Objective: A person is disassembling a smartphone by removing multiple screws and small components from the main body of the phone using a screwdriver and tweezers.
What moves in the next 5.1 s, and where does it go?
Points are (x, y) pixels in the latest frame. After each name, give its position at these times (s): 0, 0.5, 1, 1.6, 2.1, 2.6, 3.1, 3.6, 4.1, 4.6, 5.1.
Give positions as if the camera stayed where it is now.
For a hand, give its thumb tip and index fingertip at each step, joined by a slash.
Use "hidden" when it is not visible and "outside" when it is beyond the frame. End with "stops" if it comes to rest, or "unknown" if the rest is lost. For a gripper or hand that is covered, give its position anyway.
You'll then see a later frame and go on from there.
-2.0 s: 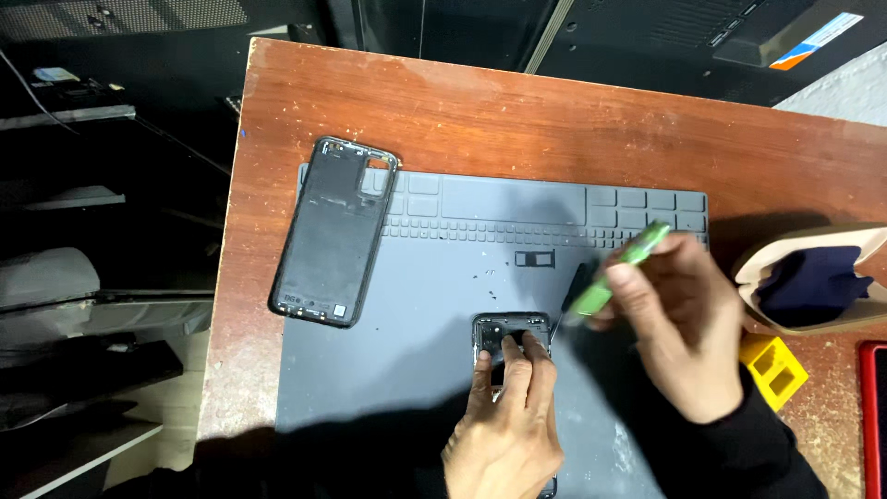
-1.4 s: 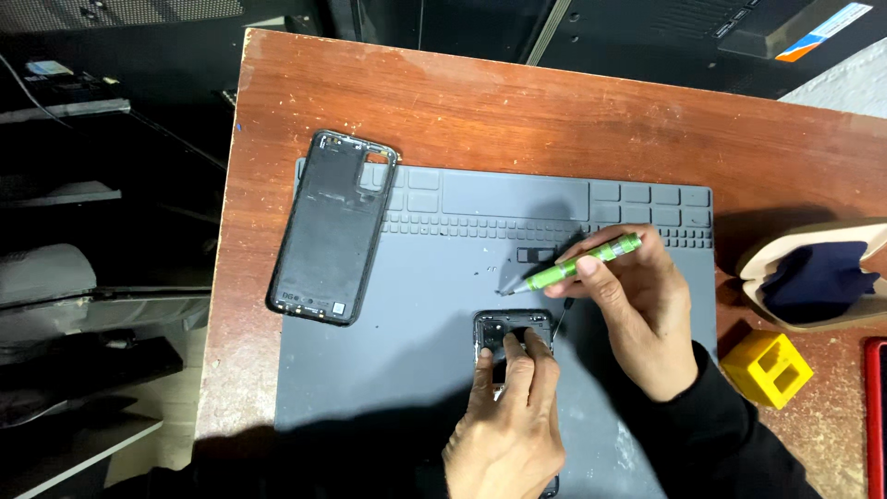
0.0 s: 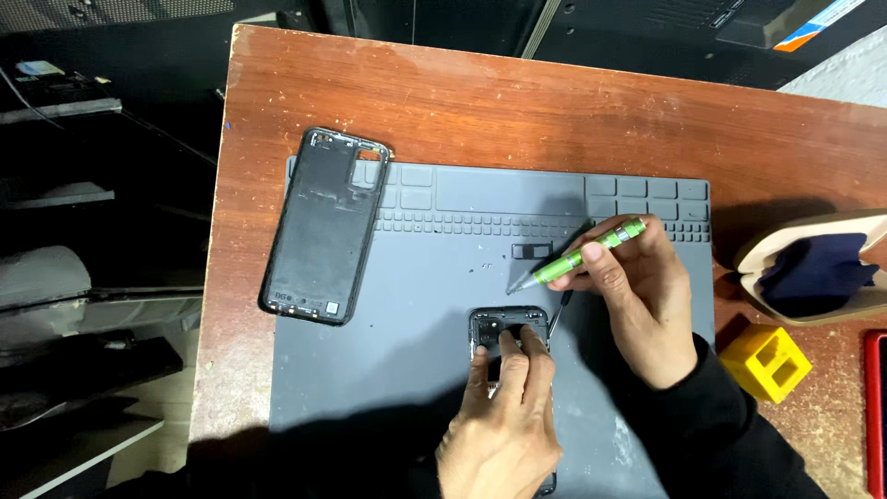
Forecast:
left hand: (542, 401)/(533, 343) (504, 308)/(491, 285) (507, 302)/(496, 301) (486, 287)/(481, 287) (499, 305)/(504, 310) (496, 310)/(495, 312) stops
right hand: (590, 250)/(605, 252) (600, 245)/(596, 242) (596, 245)/(592, 246) (586, 255)/(593, 261) (593, 256)/(584, 252) (592, 260)/(579, 255) (590, 260)/(581, 255) (585, 258)/(581, 254) (582, 257)/(585, 256) (582, 259)/(587, 260) (578, 259)/(595, 266)

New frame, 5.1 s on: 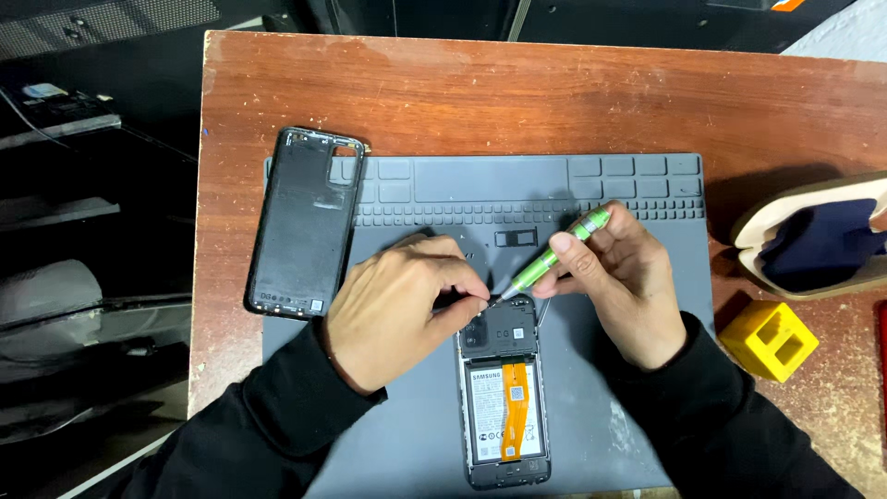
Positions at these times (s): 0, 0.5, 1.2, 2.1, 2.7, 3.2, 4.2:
green precision screwdriver: (553, 254) (554, 254) (555, 254) (558, 254) (557, 255) (559, 257) (528, 308)
right hand: (558, 244)/(576, 250) (558, 241)/(579, 250) (558, 240)/(585, 251) (562, 243)/(593, 251) (559, 244)/(600, 252) (554, 253)/(586, 257) (516, 301)/(541, 290)

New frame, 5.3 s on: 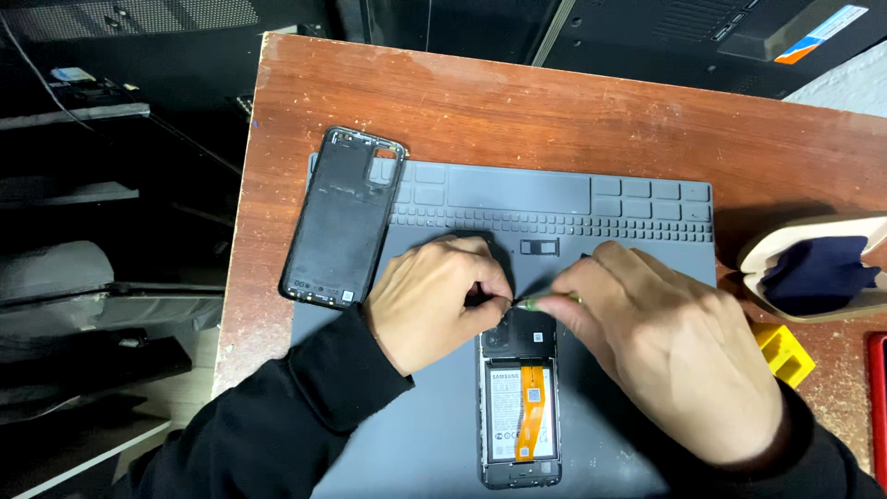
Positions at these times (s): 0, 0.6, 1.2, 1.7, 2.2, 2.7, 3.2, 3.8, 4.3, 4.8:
green precision screwdriver: (552, 301) (605, 268) (618, 253) (595, 266) stops
black tweezers: (582, 258) (582, 258) (582, 258) (598, 291) (542, 298) (534, 300) (531, 300) (516, 303) stops
right hand: (544, 303)/(575, 300) (618, 253)/(627, 259) (603, 289)/(586, 265) (621, 298)/(619, 277) (566, 310)/(551, 290) (560, 311)/(547, 291) (558, 318)/(545, 293) (549, 316)/(536, 309) (549, 311)/(557, 332) (518, 314)/(555, 325)

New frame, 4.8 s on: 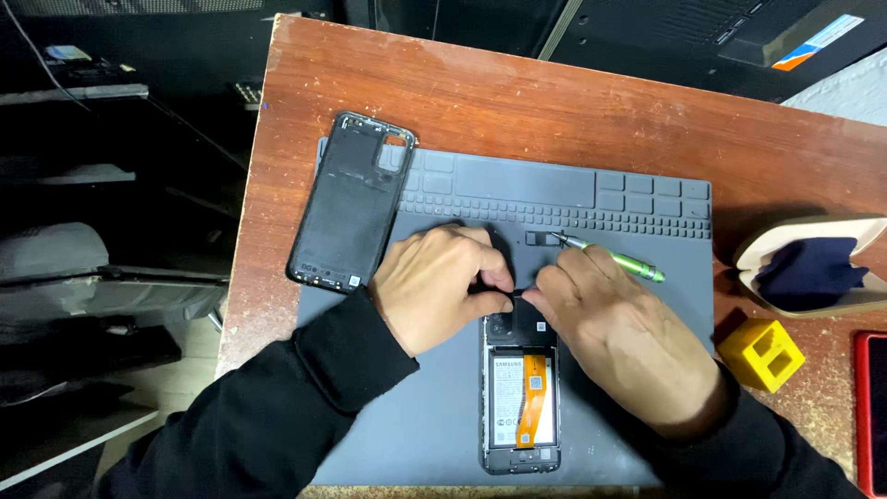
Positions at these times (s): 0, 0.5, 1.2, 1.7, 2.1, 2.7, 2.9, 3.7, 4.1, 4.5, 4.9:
green precision screwdriver: (614, 259) (614, 259) (614, 259) (614, 259) (630, 252) (621, 244) (607, 246) (601, 256) (607, 258) (602, 263) (582, 277)
black tweezers: (523, 292) (525, 294) (521, 294) (586, 276) (595, 284) (595, 284) (595, 284) hidden hidden hidden hidden
left hand: (506, 303)/(501, 290) (503, 301)/(502, 288) (498, 308)/(493, 295) (493, 306)/(488, 297) (484, 256)/(475, 257) (485, 243)/(479, 249) (484, 244)/(480, 249) (486, 255)/(482, 256) (498, 266)/(495, 270) (484, 258)/(480, 264) (479, 255)/(483, 260)
right hand: (524, 302)/(560, 314) (533, 305)/(547, 304) (526, 301)/(564, 306) (596, 289)/(594, 279) (619, 268)/(625, 240) (591, 261)/(587, 245) (587, 262)/(583, 248) (590, 276)/(583, 264) (590, 277)/(582, 266) (589, 285)/(580, 272) (574, 303)/(564, 299)

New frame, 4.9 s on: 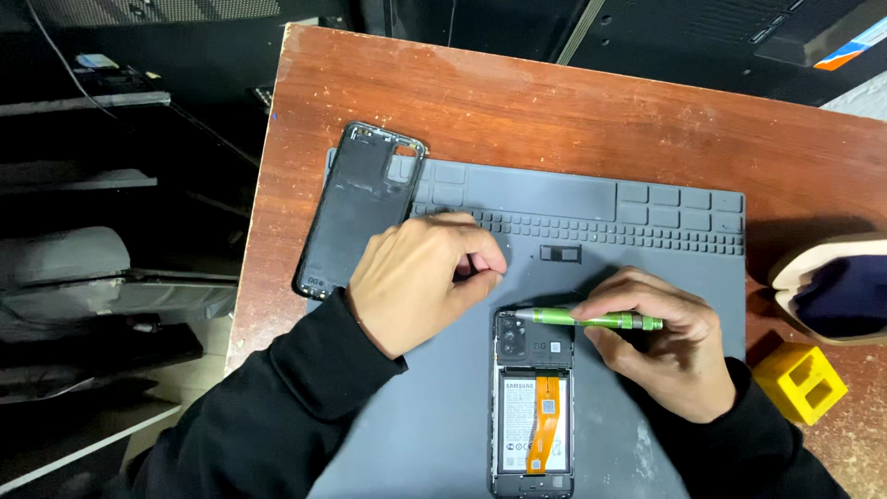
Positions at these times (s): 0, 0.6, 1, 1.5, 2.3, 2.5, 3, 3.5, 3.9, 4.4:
green precision screwdriver: (588, 317) (581, 318) (579, 318) (580, 317) (561, 343) (547, 352) (485, 347) (457, 354) (457, 356) (486, 349)
left hand: (486, 272)/(491, 277) (484, 274)/(490, 284) (485, 277)/(491, 286) (483, 281)/(487, 291) (482, 290)/(489, 303) (477, 288)/(482, 305) (477, 293)/(483, 303) (472, 290)/(482, 300) stops
right hand: (587, 325)/(576, 321) (588, 326)/(575, 325) (590, 325)/(575, 323) (592, 319)/(576, 317) (581, 339)/(566, 328) (565, 351)/(556, 330) (529, 322)/(560, 316) (506, 315)/(557, 326) (501, 306)/(556, 326) (517, 324)/(553, 311)

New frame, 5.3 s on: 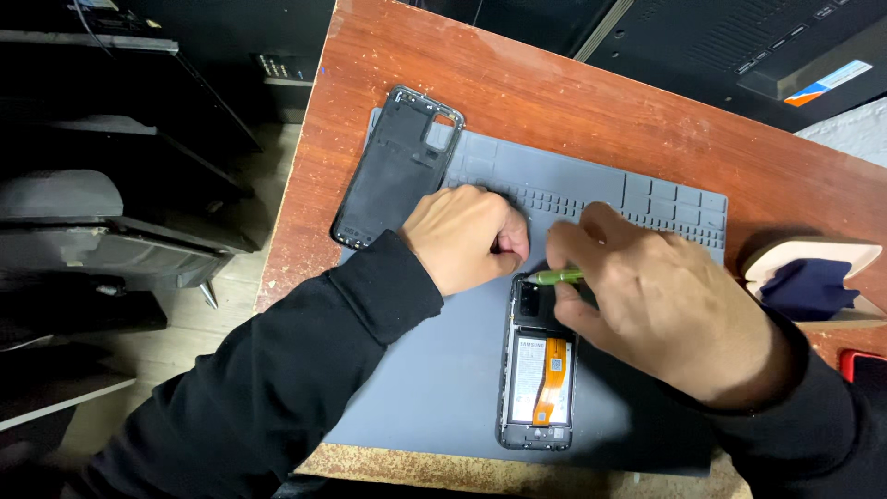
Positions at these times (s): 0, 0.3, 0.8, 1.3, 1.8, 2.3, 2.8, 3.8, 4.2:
green precision screwdriver: (561, 277) (546, 276) (544, 276) (559, 273) (561, 273) (564, 279) (631, 246) (603, 248) (612, 267)
left hand: (502, 252)/(511, 264) (509, 246)/(523, 254) (521, 223)/(523, 232) (519, 224)/(524, 230) (519, 225)/(525, 231) (522, 225)/(525, 231) (521, 211)/(524, 218) (525, 213)/(525, 215) (529, 227)/(528, 225)
right hand: (568, 291)/(575, 268) (538, 274)/(577, 270) (548, 269)/(566, 262) (549, 278)/(568, 254) (577, 289)/(570, 271) (554, 280)/(573, 279) (620, 250)/(624, 237) (601, 249)/(594, 241) (610, 265)/(603, 261)

